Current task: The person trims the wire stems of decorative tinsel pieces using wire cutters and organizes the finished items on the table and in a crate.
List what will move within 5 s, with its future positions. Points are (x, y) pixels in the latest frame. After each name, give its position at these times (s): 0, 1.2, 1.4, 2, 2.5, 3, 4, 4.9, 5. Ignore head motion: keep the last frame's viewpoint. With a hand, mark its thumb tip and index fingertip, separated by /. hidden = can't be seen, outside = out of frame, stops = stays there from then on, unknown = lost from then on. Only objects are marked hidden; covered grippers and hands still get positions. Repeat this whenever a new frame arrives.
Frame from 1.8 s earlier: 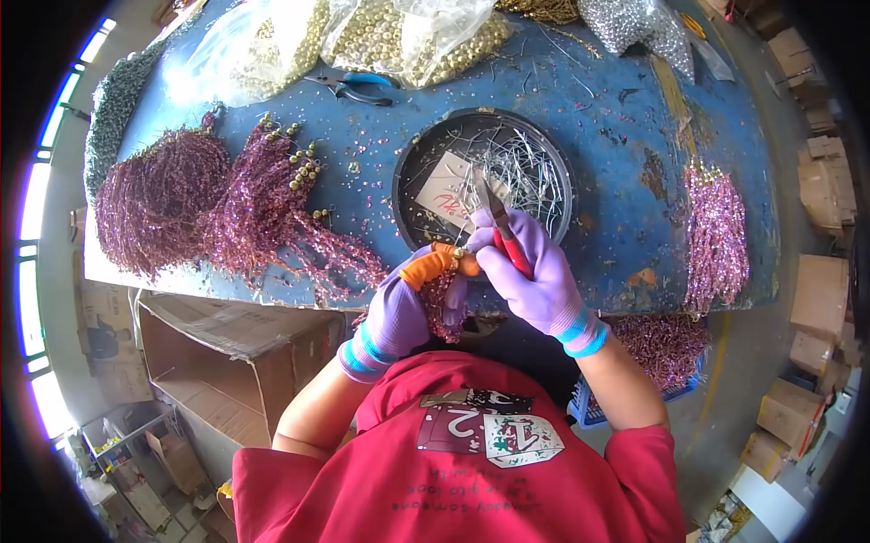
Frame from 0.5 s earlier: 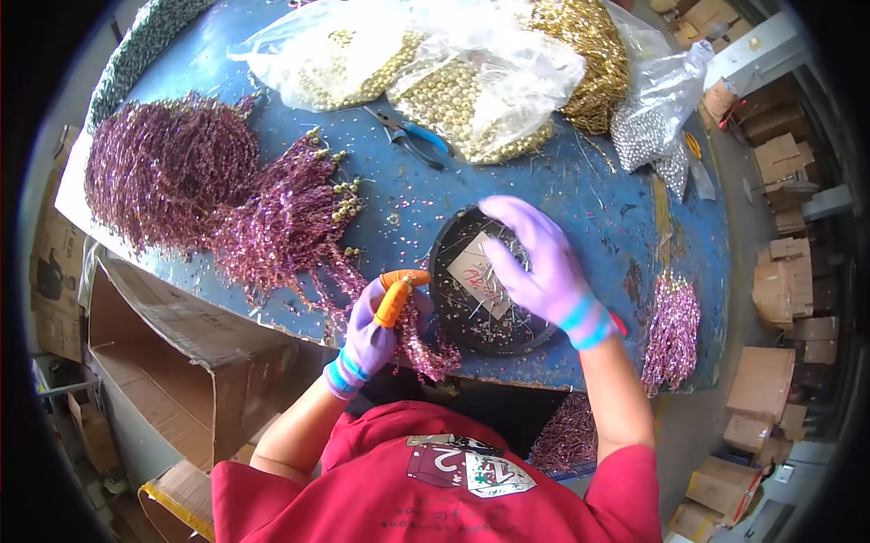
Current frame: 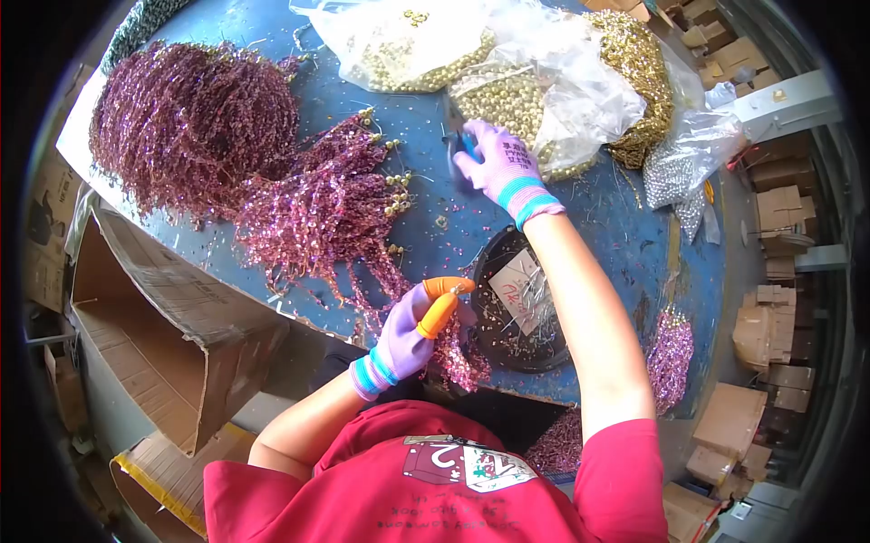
blue and black pliers: (458, 143) (528, 395) (525, 394) (524, 387) (532, 388) (540, 397) (596, 349) (625, 243) (625, 242)
pink tinsel bunch with gold beads: (454, 348) (501, 380) (507, 383) (506, 391) (526, 373) (524, 373) (484, 377) (369, 357) (376, 352)
left hand: (449, 302)/(465, 285) (509, 337)/(520, 327) (517, 342)/(526, 334) (522, 354)/(524, 338) (536, 376)/(535, 353) (522, 379)/(528, 357) (506, 334)/(511, 323) (378, 279)/(385, 253) (389, 279)/(396, 257)
right hand: (459, 155)/(472, 129) (546, 406)/(533, 377) (547, 403)/(539, 370) (521, 418)/(527, 368) (520, 400)/(529, 376) (529, 407)/(534, 385) (598, 380)/(601, 333) (629, 279)/(644, 254) (624, 306)/(641, 277)

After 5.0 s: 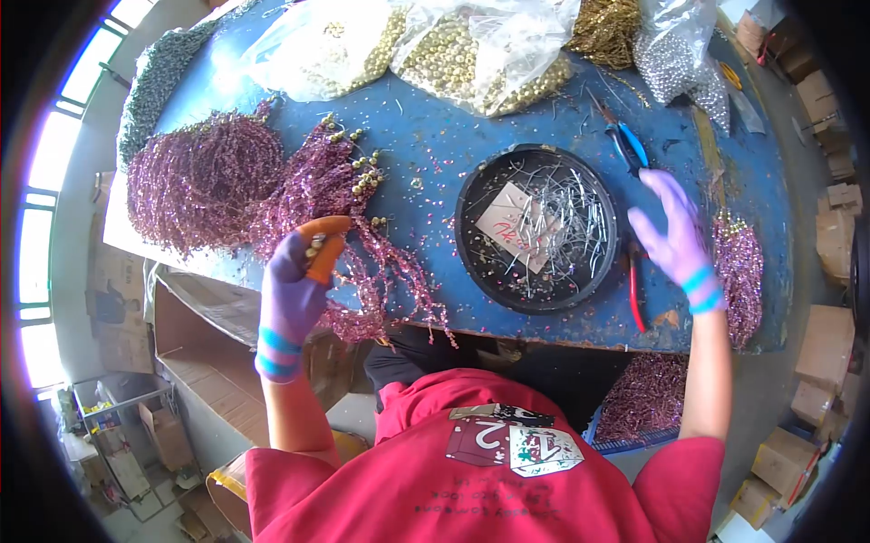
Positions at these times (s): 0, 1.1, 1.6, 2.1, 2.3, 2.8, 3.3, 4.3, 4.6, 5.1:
red-handled wire cutters: (636, 271) (717, 273) (561, 248) (553, 238) (538, 242) (557, 275) (534, 277) (536, 275) (548, 272) (515, 247)
pink tinsel bunch with gold beads: (343, 310) (388, 267) (465, 293) (466, 286) (476, 288) (463, 318) (466, 318) stops
left hand: (337, 243)/(341, 223) (404, 231)/(386, 209) (492, 278)/(485, 260) (463, 293)/(465, 268) (489, 293)/(494, 254) (479, 257)/(480, 243) (494, 274)/(484, 252) (479, 258)/(493, 249) (489, 261)/(496, 251) (471, 260)/(488, 269)
right hand: (640, 214)/(649, 173) (720, 291)/(691, 242) (535, 285)/(537, 241) (534, 264)/(529, 232) (525, 269)/(519, 238) (562, 297)/(573, 241) (539, 298)/(545, 241) (540, 296)/(542, 258) (539, 285)/(538, 258) (501, 266)/(495, 240)

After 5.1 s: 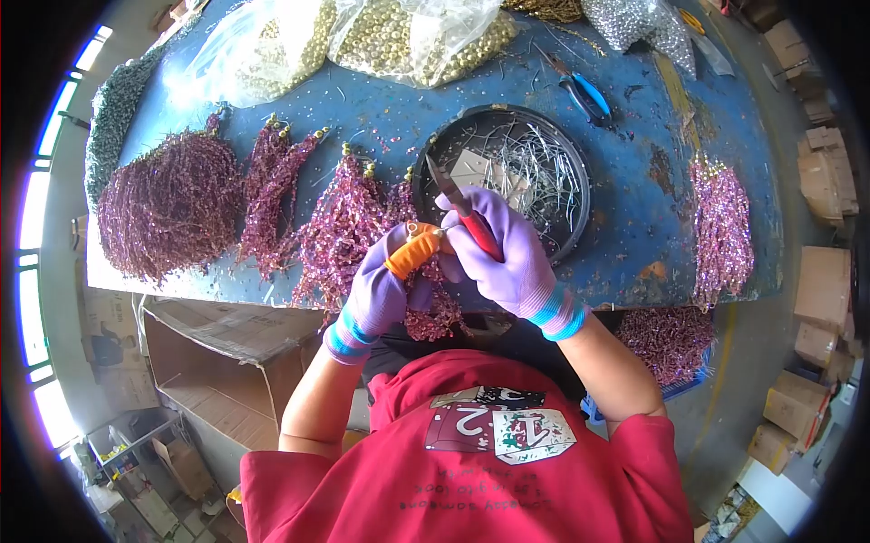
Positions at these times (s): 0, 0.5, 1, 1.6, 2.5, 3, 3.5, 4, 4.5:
red-handled wire cutters: (465, 213) (458, 258) (460, 248) (469, 240) (457, 189) (451, 205) (490, 245) (478, 246) (493, 247)
pink tinsel bunch with gold beads: (431, 299) (414, 320) (270, 268) (363, 279) (382, 256) (411, 303) (403, 298) (411, 302) (424, 302)
left hand: (421, 234)/(443, 241) (441, 298)/(452, 294) (184, 234)/(199, 201) (393, 223)/(382, 205) (379, 260)/(367, 236) (442, 267)/(442, 247) (425, 242)/(423, 220) (443, 250)/(428, 233) (461, 249)/(444, 230)
right hand: (454, 236)/(445, 210) (458, 277)/(437, 259) (460, 284)/(443, 258) (465, 273)/(447, 245) (446, 230)/(435, 196) (450, 236)/(442, 220) (501, 254)/(501, 208) (490, 258)/(483, 208) (503, 259)/(499, 229)

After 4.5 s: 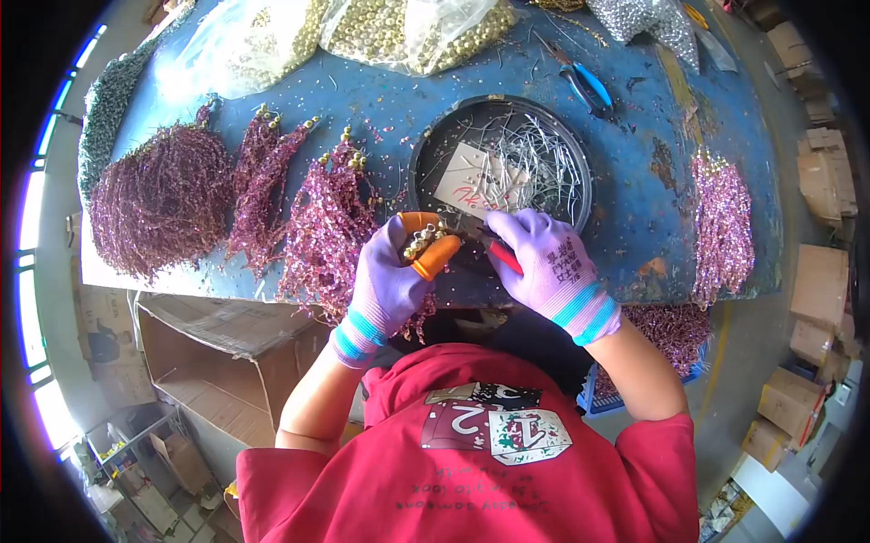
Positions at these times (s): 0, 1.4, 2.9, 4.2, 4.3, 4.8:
red-handled wire cutters: (489, 242) (480, 227) (461, 198) (513, 235) (507, 238) (510, 244)
pink tinsel bunch with gold beads: (417, 299) (300, 329) (416, 290) (429, 292) (430, 292) (440, 291)
left hand: (456, 244)/(438, 224) (288, 302)/(284, 277) (407, 300)/(412, 288) (449, 234)/(448, 224) (451, 235)/(449, 224) (463, 245)/(455, 230)
right hand: (499, 254)/(495, 223) (464, 260)/(450, 225) (439, 228)/(439, 210) (523, 247)/(520, 196) (519, 252)/(517, 200) (519, 257)/(509, 210)

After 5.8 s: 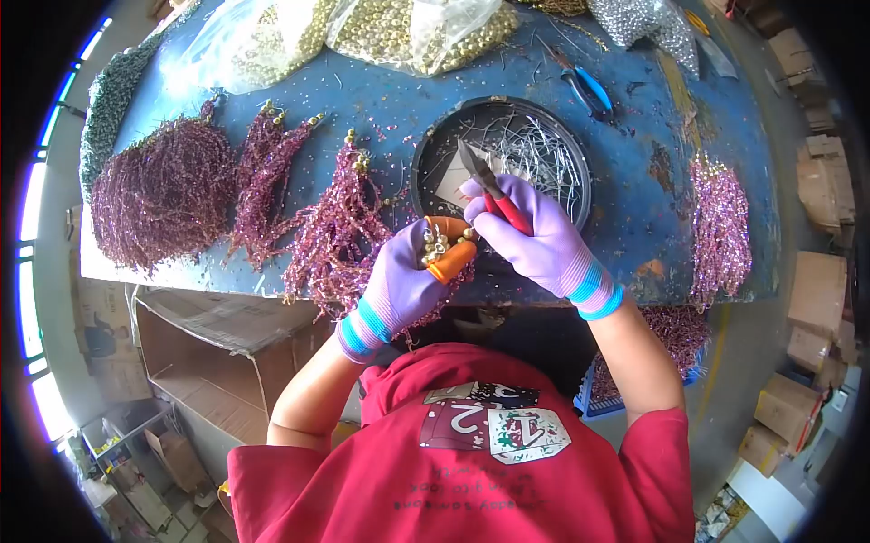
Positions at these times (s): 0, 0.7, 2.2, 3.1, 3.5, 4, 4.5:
red-handled wire cutters: (495, 194) (473, 275) (794, 340) (765, 181) (756, 225) (650, 279) (648, 277)
pink tinsel bunch with gold beads: (446, 282) (389, 296) (746, 338) (725, 232) stops
left hand: (468, 248)/(467, 236) (383, 263)/(340, 197) (366, 223)/(374, 208) (368, 221)/(371, 201) (368, 227)/(372, 203) (370, 227)/(376, 206) (375, 237)/(375, 219)
right hand: (481, 216)/(472, 196) (424, 314)/(445, 238) (786, 323)/(796, 298) (748, 179)/(756, 182) (749, 216)/(749, 204) (657, 262)/(648, 253) (646, 255)/(645, 249)

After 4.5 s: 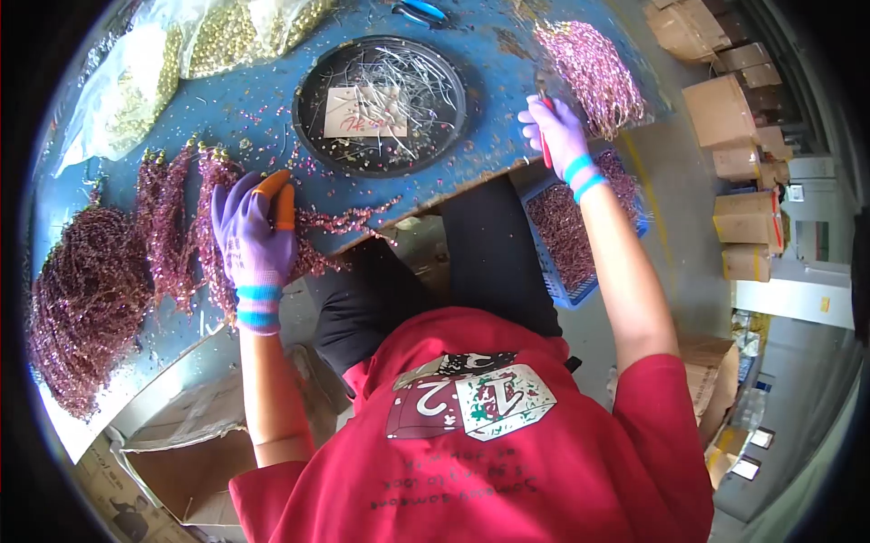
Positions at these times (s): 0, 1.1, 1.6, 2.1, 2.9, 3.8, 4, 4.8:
red-handled wire cutters: (545, 119) (551, 121) (552, 125) (552, 124) (413, 91) (434, 127) (436, 132) (431, 140)
pink tinsel tassel with gold beads: hidden hidden hidden (209, 200) (347, 165) (380, 188) (385, 188) (387, 189)
left hand: (285, 191)/(278, 173) (291, 207)/(294, 190) (256, 168)/(227, 158) (199, 175)/(196, 172) (359, 174)/(340, 153) (369, 144)/(362, 140) (380, 147)/(368, 140) (376, 155)/(364, 151)
right hand: (532, 101)/(529, 102) (555, 105)/(539, 100) (555, 116)/(539, 108) (555, 114)/(538, 106) (400, 105)/(383, 96) (443, 135)/(424, 89) (447, 145)/(423, 95) (439, 151)/(418, 107)

